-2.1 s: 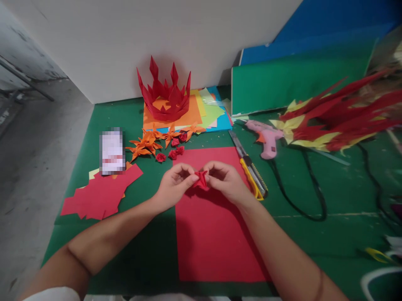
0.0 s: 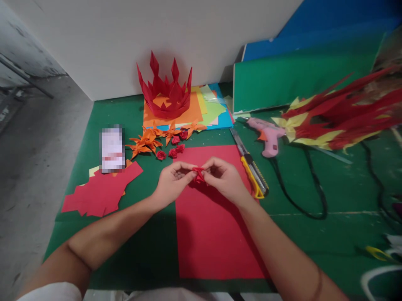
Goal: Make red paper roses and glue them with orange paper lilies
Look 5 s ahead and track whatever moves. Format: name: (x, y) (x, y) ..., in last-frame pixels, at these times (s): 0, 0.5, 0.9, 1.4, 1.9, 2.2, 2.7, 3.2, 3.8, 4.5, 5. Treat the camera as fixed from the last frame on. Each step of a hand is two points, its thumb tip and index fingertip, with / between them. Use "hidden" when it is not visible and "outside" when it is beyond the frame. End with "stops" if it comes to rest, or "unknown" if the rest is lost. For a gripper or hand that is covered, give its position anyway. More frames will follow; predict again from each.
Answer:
red paper rose: (199, 176) (194, 169) (197, 171) (198, 171) (198, 170) (201, 170) (198, 168) (196, 165) (199, 171) (190, 166) (197, 171)
left hand: (200, 173)/(193, 170) (188, 166)/(188, 165) (189, 171)/(196, 172) (190, 171)/(197, 171) (192, 169)/(196, 167) (201, 178)/(200, 163) (199, 173)/(196, 162) (194, 166)/(190, 159) (198, 171)/(192, 165) (184, 166)/(187, 168) (188, 171)/(196, 175)
right hand: (198, 172)/(204, 172) (201, 167)/(199, 177) (200, 171)/(204, 178) (199, 170)/(201, 174) (204, 167)/(202, 170) (204, 166)/(204, 166) (205, 164)/(206, 169) (208, 161)/(204, 164) (205, 169)/(204, 170) stops

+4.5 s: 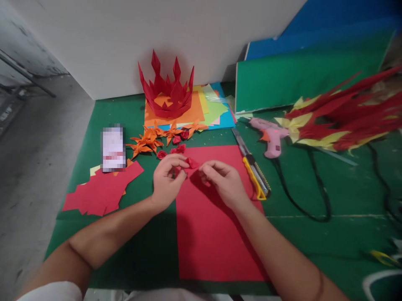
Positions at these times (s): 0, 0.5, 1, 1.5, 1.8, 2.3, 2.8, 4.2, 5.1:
red paper rose: (191, 166) (198, 171) (197, 174) (195, 167) (194, 169) (196, 167) (195, 172) (198, 171) (199, 168)
left hand: (186, 167)/(188, 168) (189, 171)/(197, 176) (189, 172)/(198, 177) (186, 168)/(192, 169) (187, 169)/(192, 173) (193, 167)/(196, 159) (196, 169)/(192, 167) (196, 168)/(203, 166) (198, 170)/(200, 162)
right hand: (202, 166)/(201, 172) (203, 168)/(202, 170) (199, 171)/(200, 174) (203, 165)/(203, 167) (201, 168)/(201, 170) (202, 170)/(200, 172) (200, 178)/(195, 178) (203, 170)/(202, 175) (203, 171)/(203, 176)

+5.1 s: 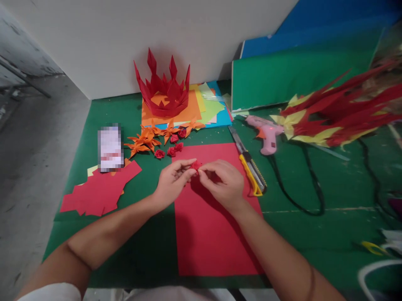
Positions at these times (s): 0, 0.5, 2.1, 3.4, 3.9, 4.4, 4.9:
pink hot glue gun: (266, 130) (266, 130) (267, 132) (253, 120) (236, 132) (237, 144) (229, 150)
orange paper lily: (136, 145) (136, 145) (136, 145) (137, 143) (148, 147) (176, 159) (172, 162)
left hand: (195, 168)/(197, 161) (196, 166)/(199, 165) (196, 177)/(204, 165) (144, 147)/(141, 146) (146, 150)/(148, 149) (173, 165)/(172, 163) (170, 166)/(167, 164)
right hand: (200, 169)/(200, 174) (199, 174)/(198, 176) (271, 143)/(275, 135) (247, 146)/(258, 127) (232, 157)/(232, 144) (227, 167)/(230, 152) (212, 162)/(223, 166)

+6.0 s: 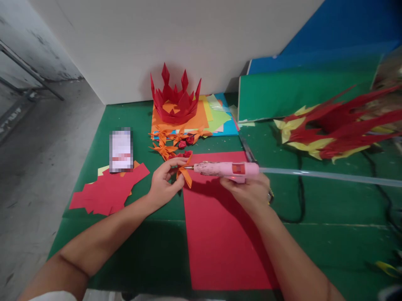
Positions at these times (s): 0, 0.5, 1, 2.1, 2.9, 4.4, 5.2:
pink hot glue gun: (231, 170) (234, 170) (241, 166) (247, 150) (249, 152) stops
orange paper lily: (185, 171) (185, 170) (186, 173) (186, 173) (192, 179) (194, 184) (194, 180)
left hand: (183, 174)/(185, 165) (183, 172)/(184, 165) (183, 174)/(185, 168) (184, 174)/(184, 168) (193, 181)/(194, 175) (199, 194)/(204, 178) (195, 187)/(196, 169)
right hand: (225, 174)/(236, 185) (225, 174)/(239, 182) (223, 171)/(232, 170) (247, 153)/(254, 155) (200, 184)/(199, 185) (202, 182)/(197, 184) (202, 180)/(205, 188)

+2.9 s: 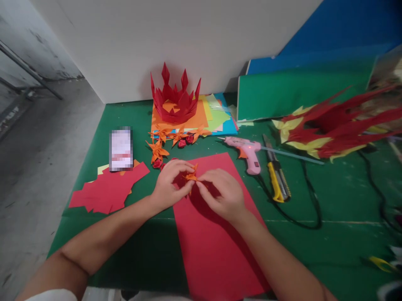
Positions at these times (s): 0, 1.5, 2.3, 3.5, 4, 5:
left hand: (193, 180)/(194, 173) (199, 192)/(204, 176) (195, 186)/(195, 167) (197, 187)/(193, 167) (195, 180)/(190, 165) (198, 185)/(191, 167)

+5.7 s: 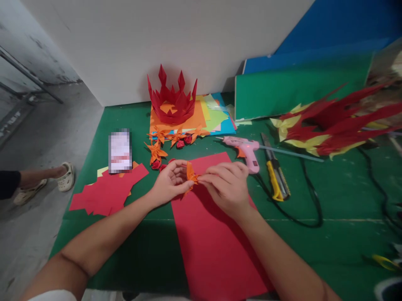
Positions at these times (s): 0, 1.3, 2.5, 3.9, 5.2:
pink hot glue gun: (246, 150) (245, 148) (245, 140) (222, 159) (233, 154)
orange paper lily: (192, 176) (201, 171) stops
orange paper lily: (156, 151) (160, 151) (172, 161) (181, 168) (182, 171)
left hand: (195, 183)/(189, 166) (159, 158)/(159, 146) (172, 161)/(170, 155) (179, 171)/(183, 164) (178, 172)/(181, 166)
right hand: (201, 176)/(199, 179) (241, 153)/(249, 147) (238, 153)/(255, 143) (216, 168)/(229, 172) (219, 164)/(238, 164)

